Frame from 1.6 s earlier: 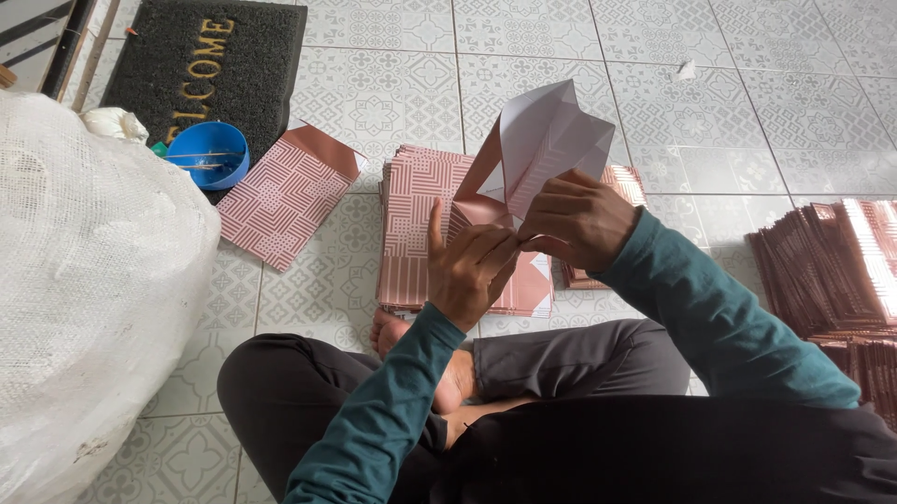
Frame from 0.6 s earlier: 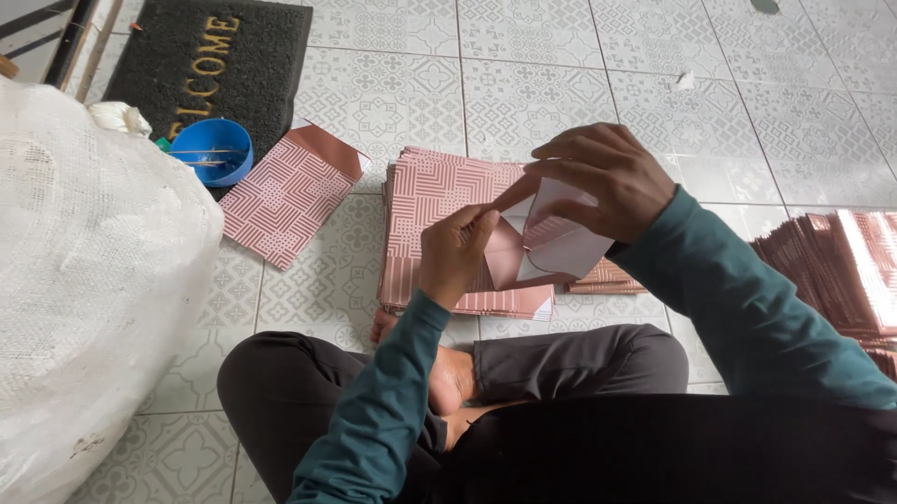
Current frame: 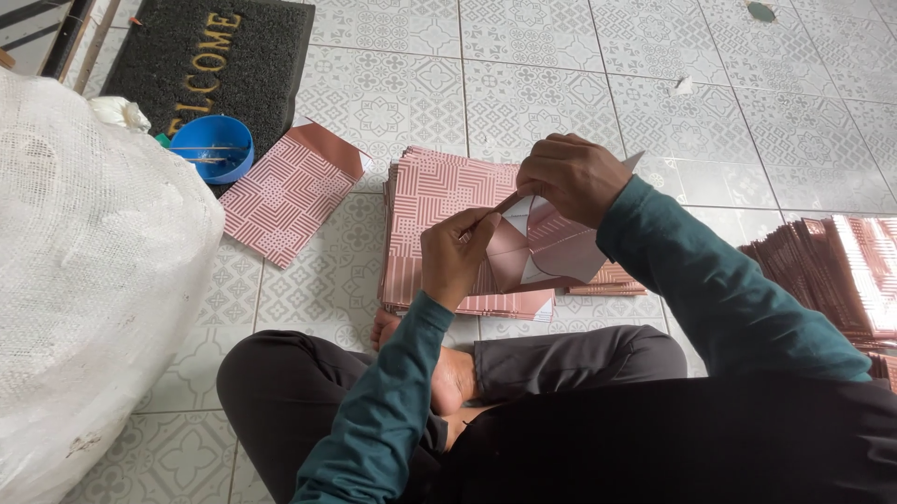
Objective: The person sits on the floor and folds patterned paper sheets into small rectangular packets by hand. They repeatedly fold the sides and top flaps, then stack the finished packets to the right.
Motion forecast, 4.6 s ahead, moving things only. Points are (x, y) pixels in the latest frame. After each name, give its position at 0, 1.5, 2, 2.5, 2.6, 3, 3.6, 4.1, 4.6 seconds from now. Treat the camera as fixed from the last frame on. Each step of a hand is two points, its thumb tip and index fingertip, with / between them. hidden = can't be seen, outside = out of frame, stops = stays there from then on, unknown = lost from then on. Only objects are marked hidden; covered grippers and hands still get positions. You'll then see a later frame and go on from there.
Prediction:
rose-gold patterned paper packet: (544, 241) (525, 183) (534, 195) (535, 197) (535, 198) (535, 197) (536, 195) (542, 189) (544, 189)
left hand: (492, 216)/(500, 215) (569, 265)/(525, 215) (511, 234)/(517, 220) (521, 243)/(542, 209) (516, 234)/(538, 213) (516, 258)/(520, 235) (516, 251)/(509, 240) (520, 246)/(512, 252) (511, 231)/(513, 235)
right hand: (513, 191)/(524, 185) (556, 240)/(541, 187) (555, 259)/(517, 227) (552, 247)/(547, 222) (544, 277)/(541, 239) (543, 269)/(539, 242) (548, 251)/(536, 235) (522, 252)/(521, 249) (545, 259)/(547, 258)

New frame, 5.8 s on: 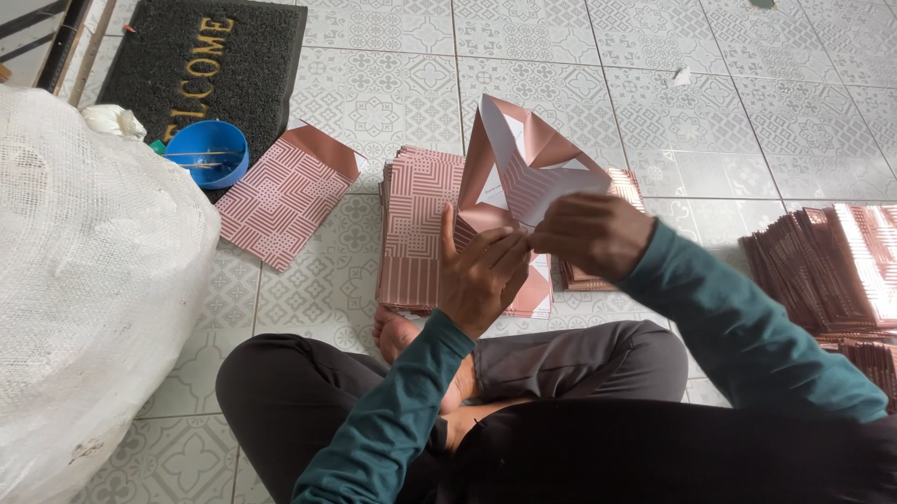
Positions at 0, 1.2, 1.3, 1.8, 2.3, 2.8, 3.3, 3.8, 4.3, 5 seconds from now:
rose-gold patterned paper packet: (521, 185) (544, 242) (540, 243) (540, 248) (535, 249) (542, 214) (489, 214) (486, 218) stops
left hand: (529, 254)/(533, 237) (502, 219)/(503, 204) (497, 219)/(500, 207) (487, 218)/(492, 207) (480, 219)/(486, 210) (477, 190)/(479, 176) (431, 262)/(447, 246) (429, 255)/(443, 234) (435, 250)/(442, 250) (444, 261)/(443, 251)
right hand: (526, 251)/(530, 250) (513, 197)/(519, 168) (509, 192)/(517, 179) (504, 190)/(512, 182) (504, 182)/(507, 176) (605, 193)/(606, 138) (533, 264)/(526, 248) (527, 254)/(522, 235) (520, 255)/(521, 247) (513, 260)/(512, 251)

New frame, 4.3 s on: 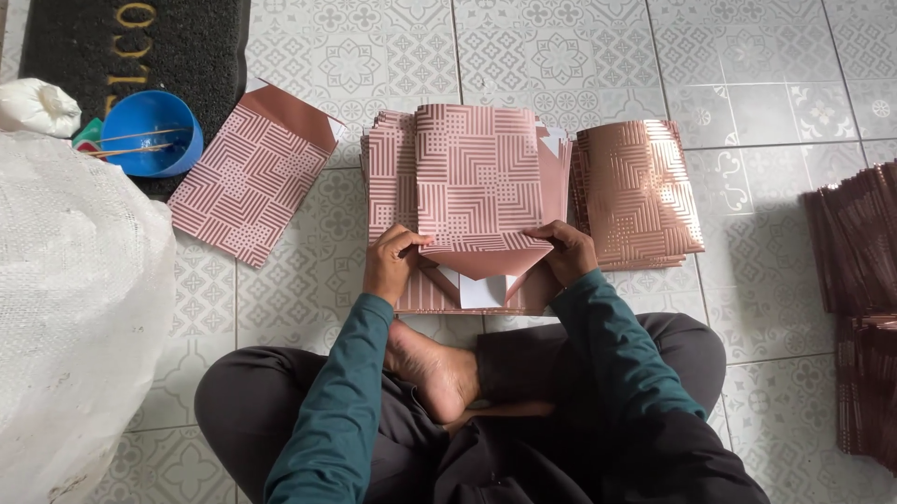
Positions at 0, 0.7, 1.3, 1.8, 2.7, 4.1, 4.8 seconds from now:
left hand: (424, 241)/(432, 243) (437, 251)/(434, 241) (428, 226)/(424, 241) (459, 259)/(444, 229) (461, 259)/(445, 223) (442, 212)/(435, 188) (452, 259)/(451, 228)
right hand: (526, 240)/(527, 231) (518, 245)/(517, 234) (531, 223)/(533, 217) (516, 243)/(511, 231) (505, 258)/(505, 213) (513, 205)/(515, 177) (524, 240)/(507, 218)

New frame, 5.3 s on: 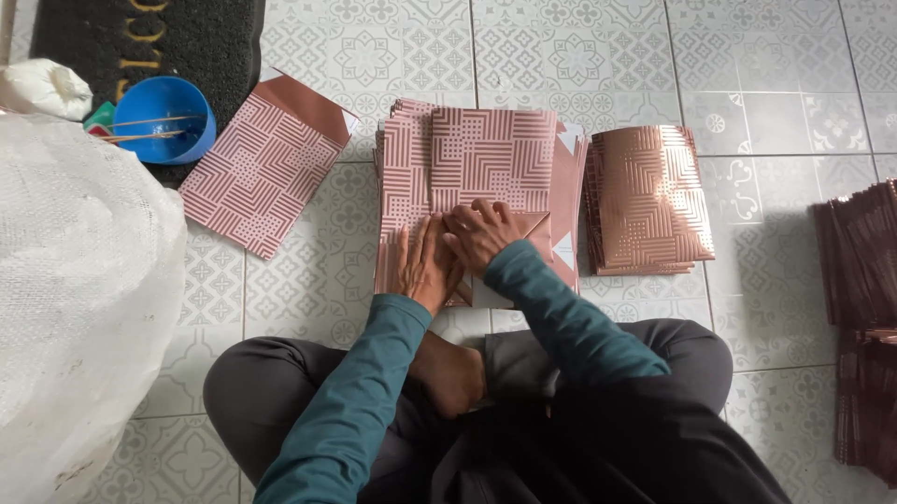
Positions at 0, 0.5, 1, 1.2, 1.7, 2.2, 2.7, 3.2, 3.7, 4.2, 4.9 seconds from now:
left hand: (468, 265)/(456, 237) (463, 262)/(460, 228) (471, 309)/(474, 242) (468, 306)/(473, 246) (473, 250)/(457, 248) (477, 248)/(481, 238) (482, 248)/(494, 232) (482, 248)/(497, 232) (481, 248)/(498, 229) (496, 250)/(509, 234) (491, 258)/(511, 228)
right hand: (446, 239)/(450, 224) (539, 229)/(539, 228) (525, 299)/(513, 248) (523, 290)/(516, 256) (528, 247)/(535, 247) (508, 261)/(509, 257) (445, 296)/(449, 285) (473, 288)/(465, 275) (521, 283)/(511, 269) (550, 283)/(541, 267) (546, 276)/(539, 261)

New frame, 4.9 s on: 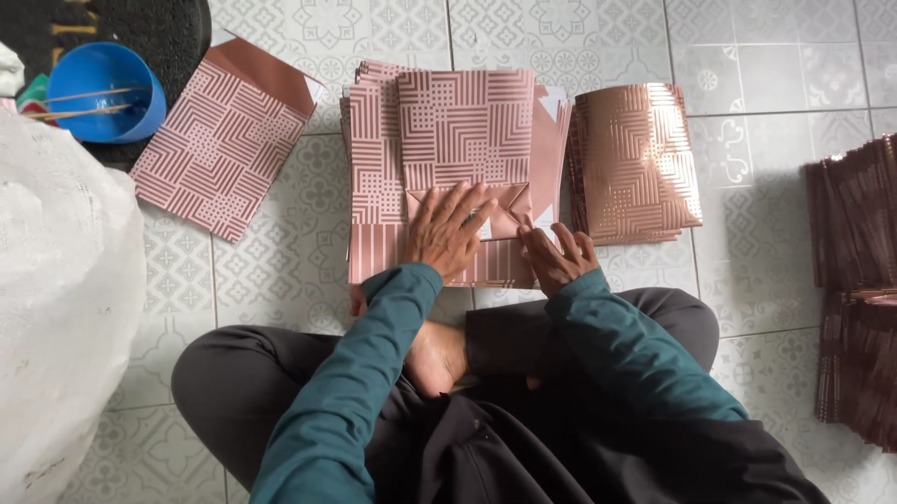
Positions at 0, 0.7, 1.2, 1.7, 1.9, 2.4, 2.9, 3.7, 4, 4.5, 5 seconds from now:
rose-gold patterned paper packet: (467, 154) (468, 155) (467, 152) (468, 155) (468, 156) (468, 155) (469, 155) (480, 138) (465, 157) (651, 105) (629, 154)
left hand: (473, 234)/(494, 201) (482, 237)/(498, 207) (482, 234)/(496, 205) (481, 236)/(496, 204) (484, 234)/(496, 201) (484, 238)/(497, 205) (487, 237)/(498, 202) (395, 222)/(397, 204) (391, 221)/(389, 225) (597, 182)/(569, 152) (606, 202)/(615, 175)
right hand: (531, 251)/(523, 236) (531, 242)/(519, 219) (524, 221)/(527, 194) (520, 210)/(519, 184) (518, 232)/(525, 200) (504, 254)/(506, 220) (542, 260)/(537, 239) (482, 213)/(481, 221) (504, 210)/(509, 216) (696, 158)/(727, 124) (649, 196)/(683, 162)

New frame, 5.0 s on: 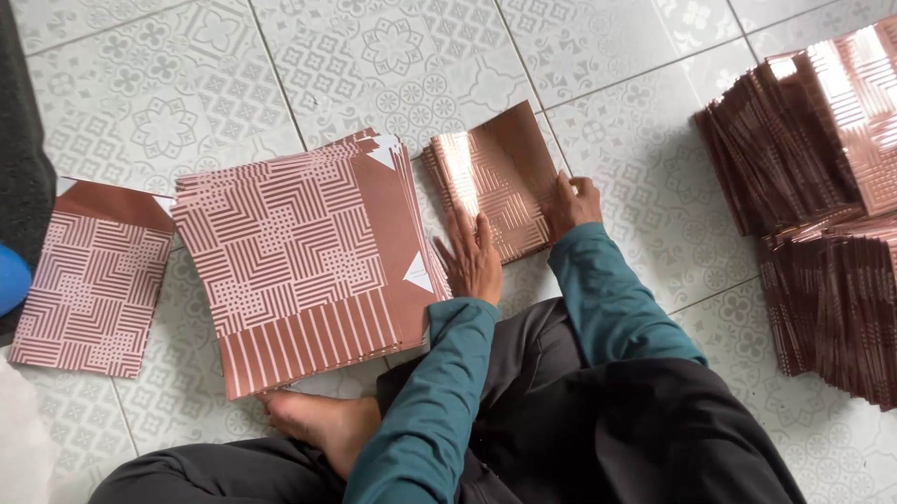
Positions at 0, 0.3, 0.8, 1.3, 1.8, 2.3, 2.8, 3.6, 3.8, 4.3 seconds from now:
rose-gold patterned paper packet: (498, 182) (493, 182) (499, 177) (505, 171) (516, 179) stops
left hand: (484, 240)/(481, 214) (506, 246)/(481, 213) (510, 242)/(484, 208) (519, 240)/(488, 206) (311, 320)/(248, 299) (298, 334)/(254, 325) (289, 337)/(240, 326) (247, 334)/(223, 335) (221, 344)/(215, 349) (239, 313)/(242, 327)
right hand: (541, 209)/(560, 169) (543, 211)/(555, 179) (546, 200)/(559, 166) (556, 197)/(568, 160) (447, 269)/(455, 244) (418, 259)/(445, 223) (428, 260)/(438, 233) (442, 232)/(443, 238) (441, 231)/(444, 237) (425, 219)/(429, 227)

